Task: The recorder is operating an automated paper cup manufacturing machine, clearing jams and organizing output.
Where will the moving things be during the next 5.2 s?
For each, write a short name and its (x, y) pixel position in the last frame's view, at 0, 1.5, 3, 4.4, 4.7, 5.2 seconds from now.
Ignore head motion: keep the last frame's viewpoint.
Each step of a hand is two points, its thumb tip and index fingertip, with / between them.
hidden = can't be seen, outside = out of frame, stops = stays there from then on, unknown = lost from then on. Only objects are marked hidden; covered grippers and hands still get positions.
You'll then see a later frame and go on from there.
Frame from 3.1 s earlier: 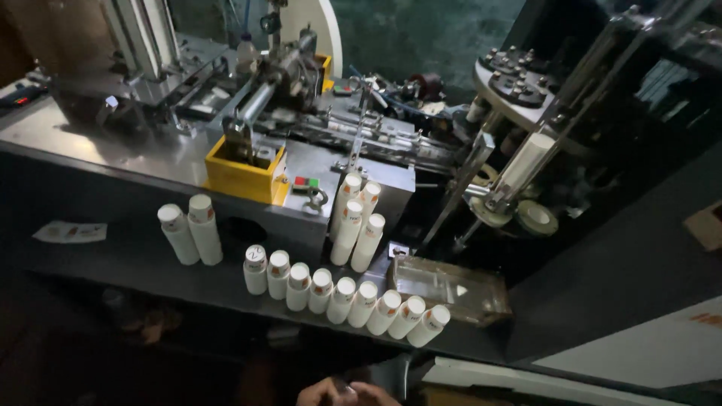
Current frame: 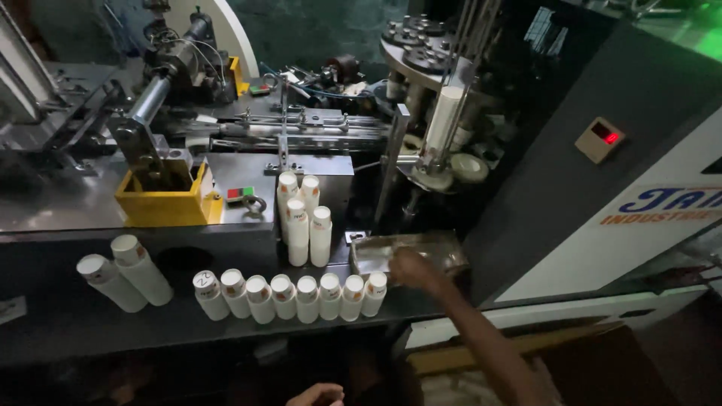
stack of white paper cups: (373, 294) (373, 294) (371, 376) hidden hidden hidden
clear plastic bag: hidden outside (368, 369) hidden hidden hidden
clear plastic bag: hidden hidden hidden (391, 246) (348, 331) (348, 383)
right hand: (391, 270)/(392, 262) outside (372, 380)/(365, 359) (407, 240)/(403, 242) (376, 322)/(370, 306) (363, 365)/(364, 352)

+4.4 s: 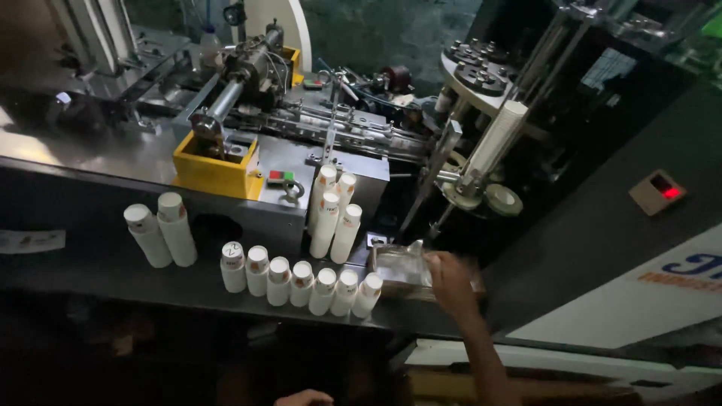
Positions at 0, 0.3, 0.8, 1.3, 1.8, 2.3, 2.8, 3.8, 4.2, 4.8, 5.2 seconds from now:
stack of white paper cups: (367, 294) (367, 294) (367, 294) (367, 294) (367, 294) (373, 322) (364, 388) hidden hidden hidden hidden
clear plastic bag: (415, 262) (363, 338) (347, 389) (368, 371) (398, 344) (371, 315) (359, 377) hidden hidden hidden hidden
clear plastic bag: hidden hidden hidden hidden hidden hidden hidden hidden (366, 364) (347, 398) (367, 385)
left hand: (328, 405)/(332, 397) (359, 363)/(331, 311) (328, 365)/(323, 388) (350, 367)/(340, 367) (367, 303)/(365, 299) (355, 330)/(353, 329) (350, 343)/(343, 344) outside/(324, 395) (348, 345)/(340, 348) (350, 344)/(343, 365) (350, 355)/(353, 365)
right hand: (433, 259)/(428, 260) (392, 335)/(388, 318) (365, 375)/(368, 362) unknown

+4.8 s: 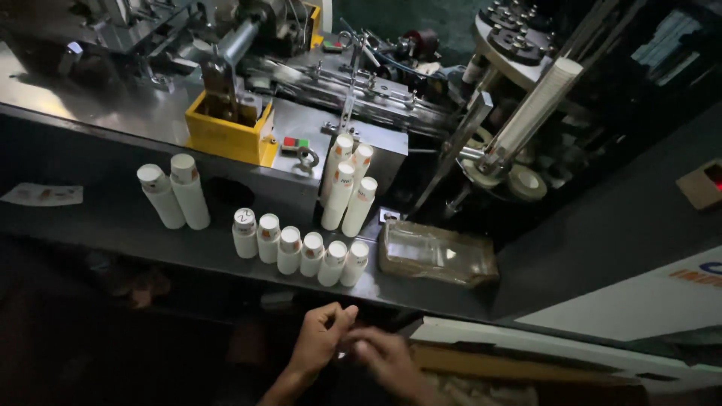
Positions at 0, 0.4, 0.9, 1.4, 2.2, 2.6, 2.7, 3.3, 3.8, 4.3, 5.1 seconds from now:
stack of white paper cups: (354, 263) (354, 263) (354, 263) (369, 287) (389, 357) hidden hidden hidden hidden hidden hidden
stack of white paper cups: (332, 263) (332, 263) (332, 263) (332, 263) (332, 263) (332, 263) (332, 263) (332, 263) (332, 263) (332, 263) (346, 277)
clear plastic bag: (347, 359) (368, 348) (366, 271) (380, 281) (391, 354) hidden hidden hidden hidden hidden hidden
clear plastic bag: hidden hidden hidden hidden hidden hidden hidden (364, 312) (352, 343) (357, 348) (346, 275)
left hand: (353, 308)/(346, 327) (354, 319)/(355, 329) (348, 269)/(345, 270) (334, 283)/(343, 283) (384, 361)/(384, 346) (370, 352)/(370, 337) (364, 354)/(364, 337) (350, 294)/(344, 306) (346, 304)/(339, 327) (344, 325)/(341, 337) (329, 283)/(324, 282)
right hand: (361, 348)/(354, 336) (392, 314)/(386, 324) (368, 264)/(366, 262) (372, 288)/(368, 282) (392, 355)/(393, 336) (417, 255)/(418, 258) (415, 252)/(418, 252) (387, 310)/(387, 294) (384, 324)/(379, 313) (372, 332)/(370, 337) (352, 285)/(353, 275)

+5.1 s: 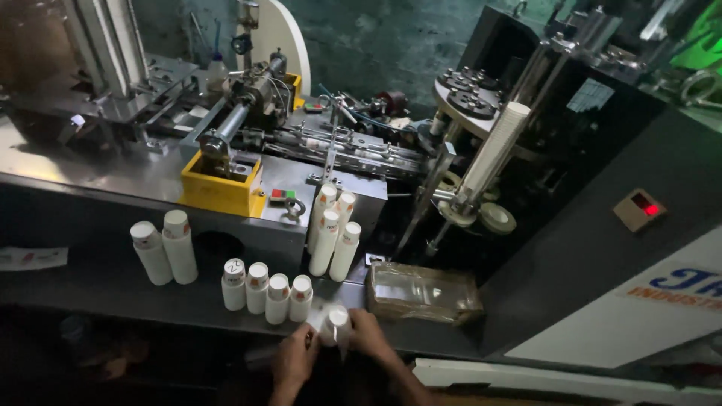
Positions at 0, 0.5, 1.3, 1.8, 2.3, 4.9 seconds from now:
stack of white paper cups: (334, 325) (364, 389) hidden hidden hidden hidden
clear plastic bag: (334, 323) (360, 380) hidden hidden hidden hidden
clear plastic bag: hidden hidden hidden (383, 312) (341, 384) hidden
left hand: (317, 332)/(312, 332) (347, 349)/(348, 346) (356, 379)/(355, 371) (333, 368)/(320, 338) (337, 372)/(329, 383) outside
right hand: (341, 333)/(342, 323) (351, 341)/(340, 346) (420, 295)/(415, 290) (404, 306)/(401, 300) (358, 381)/(363, 355) (352, 386)/(347, 374)

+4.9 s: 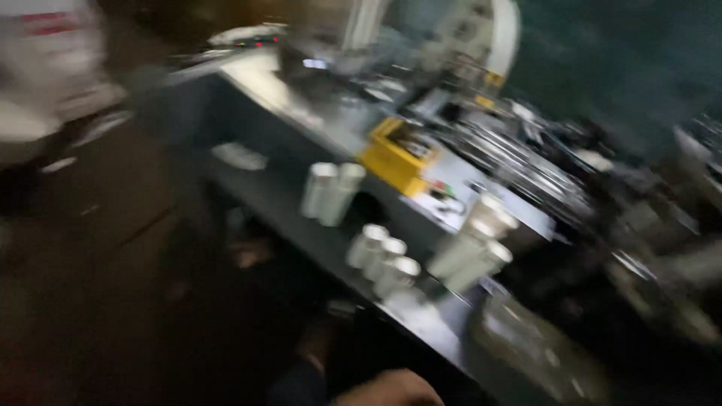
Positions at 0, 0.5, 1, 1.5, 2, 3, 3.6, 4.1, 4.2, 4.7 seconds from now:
stack of white paper cups: (397, 279) (397, 279) (397, 279) (397, 279) (397, 279) (419, 318) outside hidden hidden hidden
clear plastic bag: hidden hidden (462, 368) (420, 383) outside (421, 315) (441, 404) hidden hidden hidden
left hand: outside/(409, 405) outside (450, 370)/(442, 359) (406, 347)/(400, 364) (407, 389)/(396, 399) (398, 306)/(399, 304) (448, 368)/(440, 361) (453, 401)/(452, 387) outside/(456, 402) (457, 392)/(452, 351)
right hand: (436, 398)/(433, 383) (521, 345)/(517, 348) (491, 389)/(484, 371) (451, 386)/(457, 374) (421, 402)/outside (415, 321)/(416, 318) (433, 397)/(437, 382) (512, 392)/(509, 385) (529, 357)/(523, 355) (514, 367)/(507, 356)

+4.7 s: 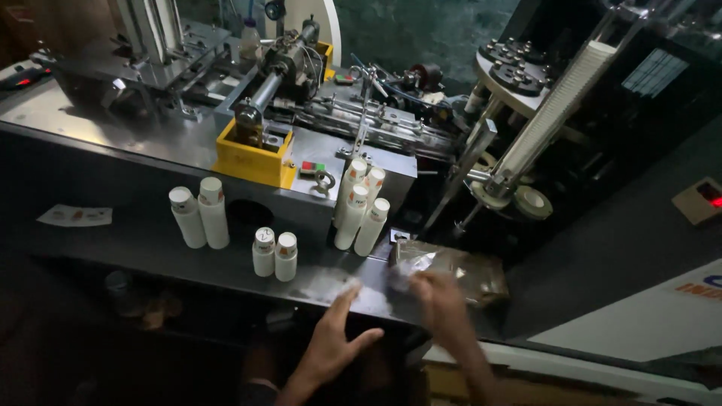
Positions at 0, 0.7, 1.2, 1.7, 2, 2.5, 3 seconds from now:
stack of white paper cups: (285, 256) (285, 256) (285, 256) (285, 256) (306, 271) (364, 339) (380, 365)
clear plastic bag: (400, 276) (342, 335) (323, 364) (293, 261) (300, 272) (359, 335) (379, 363)
left hand: (375, 332)/(361, 300) (327, 305)/(324, 330) (321, 336)/(319, 346) (273, 252)/(271, 255) (288, 289)/(282, 289) (318, 310)/(334, 304) (360, 343)/(356, 334)
right hand: (419, 287)/(412, 282) (386, 317)/(382, 308) (338, 328)/(339, 334) (300, 238)/(292, 240) (315, 285)/(316, 282) (338, 306)/(339, 292) (385, 361)/(384, 346)

